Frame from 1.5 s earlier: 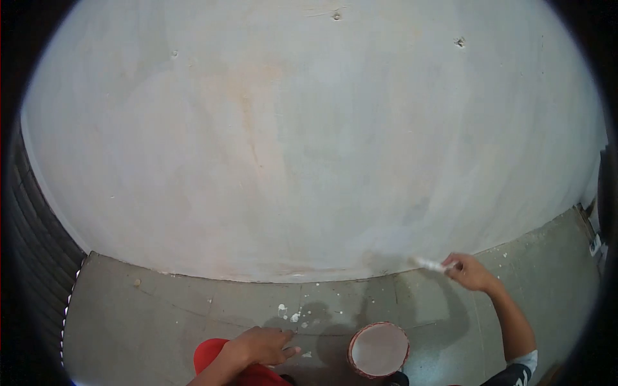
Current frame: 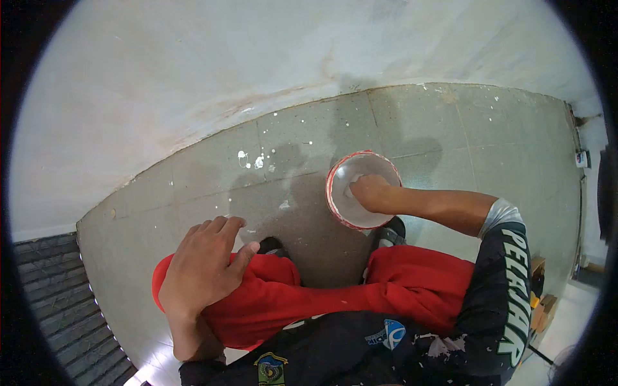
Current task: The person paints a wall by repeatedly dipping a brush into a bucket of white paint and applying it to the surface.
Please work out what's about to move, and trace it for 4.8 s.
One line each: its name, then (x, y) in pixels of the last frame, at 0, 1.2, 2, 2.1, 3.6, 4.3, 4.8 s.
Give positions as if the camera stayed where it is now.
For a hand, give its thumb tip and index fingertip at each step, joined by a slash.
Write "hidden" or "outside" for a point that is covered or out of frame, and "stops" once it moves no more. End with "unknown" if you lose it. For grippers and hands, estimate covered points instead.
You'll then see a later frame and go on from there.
white paintbrush: (351, 187) (357, 184) (399, 168) (394, 149) (337, 62) (338, 80) (334, 89)
left hand: (251, 244)/(239, 224) (249, 237)/(239, 217) (254, 231)/(240, 215) (254, 232)/(239, 216) (247, 234)/(231, 222) (251, 237)/(234, 224) (253, 239)/(236, 223)
right hand: (366, 196)/(364, 195) (377, 183)/(376, 179) (415, 160)/(417, 173) (413, 146)/(415, 162) (343, 73)/(345, 87) (340, 89)/(341, 99) (340, 95)/(338, 107)

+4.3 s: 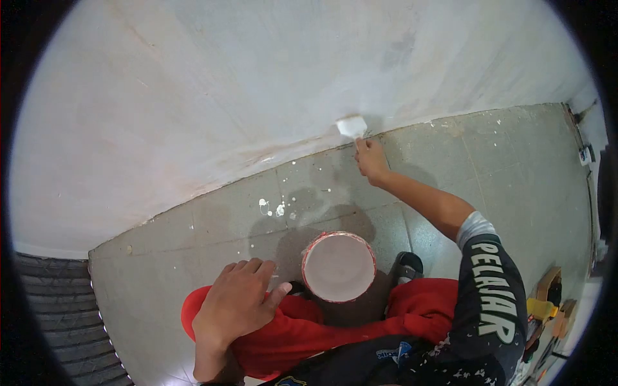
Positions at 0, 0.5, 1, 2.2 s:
right hand: (355, 138)/(357, 148) (356, 144)/(354, 155) (358, 140)/(355, 151) (345, 144)/(345, 156)

